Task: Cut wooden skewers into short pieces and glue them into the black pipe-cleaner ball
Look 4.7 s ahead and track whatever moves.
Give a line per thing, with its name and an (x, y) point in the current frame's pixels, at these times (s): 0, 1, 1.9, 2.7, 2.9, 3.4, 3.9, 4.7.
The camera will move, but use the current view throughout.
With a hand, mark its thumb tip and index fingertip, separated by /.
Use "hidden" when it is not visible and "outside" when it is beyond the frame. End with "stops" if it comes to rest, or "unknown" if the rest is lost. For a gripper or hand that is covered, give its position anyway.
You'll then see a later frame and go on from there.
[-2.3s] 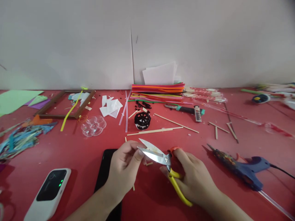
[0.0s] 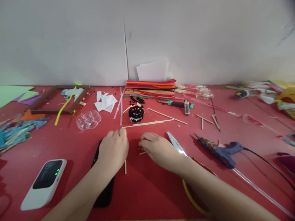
long wooden skewer: (125, 157) (133, 136) (132, 136) (142, 124) (142, 124) (141, 123) (137, 124) (140, 121)
short skewer piece: hidden (149, 138) (146, 147) (146, 147) (147, 146) (147, 146) (147, 146) hidden
left hand: (124, 138)/(123, 139) (126, 144)/(130, 141) (129, 128)/(127, 125) (146, 144)/(145, 134) (148, 146)/(146, 138) (148, 148)/(145, 146) (146, 145)/(143, 143) (148, 148)/(144, 147)
right hand: (144, 147)/(142, 151) (153, 139)/(148, 134) (144, 153)/(141, 143) (145, 151)/(142, 145) (147, 149)/(143, 144) (145, 153)/(140, 144) (146, 150)/(147, 145) (146, 151)/(142, 144)

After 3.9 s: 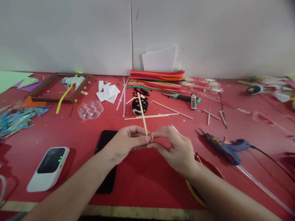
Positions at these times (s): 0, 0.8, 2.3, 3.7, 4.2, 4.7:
long wooden skewer: (143, 116) (145, 113) (142, 112) (144, 113) (157, 120) (161, 129)
left hand: (151, 137)/(148, 136) (152, 141)/(148, 140) (151, 138)/(148, 136) (153, 139)/(148, 138) (158, 147)/(148, 136) (160, 159)/(146, 141)
right hand: (150, 142)/(152, 137) (150, 144)/(147, 137) (151, 143)/(146, 133) (201, 182)/(203, 177) unknown

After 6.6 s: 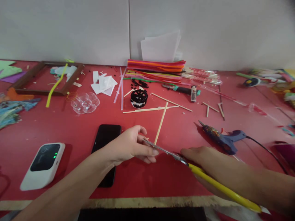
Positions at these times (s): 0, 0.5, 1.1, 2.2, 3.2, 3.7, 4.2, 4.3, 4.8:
scissors with yellow and red handles: (185, 163) (188, 148) (174, 152) (176, 155) (166, 146) (164, 145) (165, 140) (165, 140) (165, 144)
long wooden skewer: (161, 125) (170, 116) (162, 112) (167, 115) (163, 106) (167, 102) (162, 99) stops
short skewer piece: hidden (148, 134) hidden hidden hidden hidden (142, 132) stops
left hand: (158, 154)/(146, 135) (147, 136)/(144, 127) (149, 135)/(151, 140) (150, 137)/(145, 151) (141, 125)/(133, 139) (140, 121)/(124, 137) (140, 120)/(139, 128) (139, 123)/(140, 128) (140, 122)/(137, 136)
right hand: (193, 170)/(192, 173) (194, 161)/(198, 163) (178, 166)/(182, 167) (179, 167)/(181, 167) (168, 155)/(170, 154) (165, 152)/(168, 151) (169, 150)/(169, 149) (169, 152)/(170, 151) (170, 153)/(171, 153)

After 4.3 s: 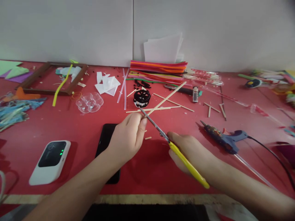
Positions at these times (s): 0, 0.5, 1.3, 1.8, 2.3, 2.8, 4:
scissors with yellow and red handles: (167, 139) (168, 143) (172, 144) (178, 142) (187, 143) (192, 143) (192, 143)
long wooden skewer: (165, 100) (165, 100) (172, 102) (145, 83) (175, 107) (167, 125) (130, 136)
left hand: (143, 121)/(143, 126) (144, 121)/(141, 134) (147, 122)/(142, 134) (140, 113)/(137, 124) (149, 124)/(150, 136) (156, 137)/(155, 127) (141, 138)/(145, 141)
right hand: (171, 151)/(172, 150) (172, 152)/(173, 152) (176, 148)/(179, 147) (175, 148)/(185, 150) (202, 161)/(194, 158) (172, 123)/(164, 122) (160, 134)/(158, 138)

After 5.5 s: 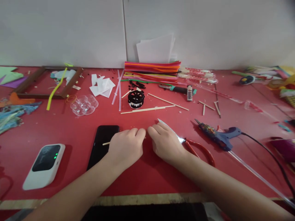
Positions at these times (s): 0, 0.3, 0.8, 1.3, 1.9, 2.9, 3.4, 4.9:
long wooden skewer: (124, 139) (126, 138) (123, 136) (126, 137) (137, 125) (127, 129) (153, 143) (149, 138)
short skewer piece: hidden hidden hidden (151, 133) (145, 131) (145, 132) (153, 126) (151, 138)
left hand: (135, 137)/(138, 140) (139, 137)/(143, 140) (136, 136)/(140, 138) (138, 137)/(144, 140) (139, 127)/(145, 120) (131, 111)/(131, 114) (149, 127)/(147, 125) (151, 129)/(149, 132)
right hand: (156, 136)/(150, 140) (157, 132)/(152, 141) (155, 132)/(147, 136) (156, 134)/(149, 136) (149, 132)/(144, 130) (149, 131)/(145, 129) (156, 129)/(157, 128) (159, 142)/(149, 138)

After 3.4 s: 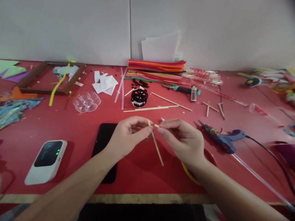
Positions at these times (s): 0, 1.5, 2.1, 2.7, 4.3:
long wooden skewer: (156, 143) (152, 138) (142, 119) (145, 112) (151, 111)
short skewer piece: (157, 126) (155, 138) (161, 133) (153, 136) hidden
left hand: (153, 127)/(150, 125) (154, 129)/(152, 132) (155, 130)/(155, 128) (155, 133)/(154, 126) (157, 138)/(155, 133)
right hand: (159, 129)/(161, 128) (163, 142)/(153, 138) (164, 138)/(161, 125) (155, 138)/(150, 128) (154, 140)/(150, 134)

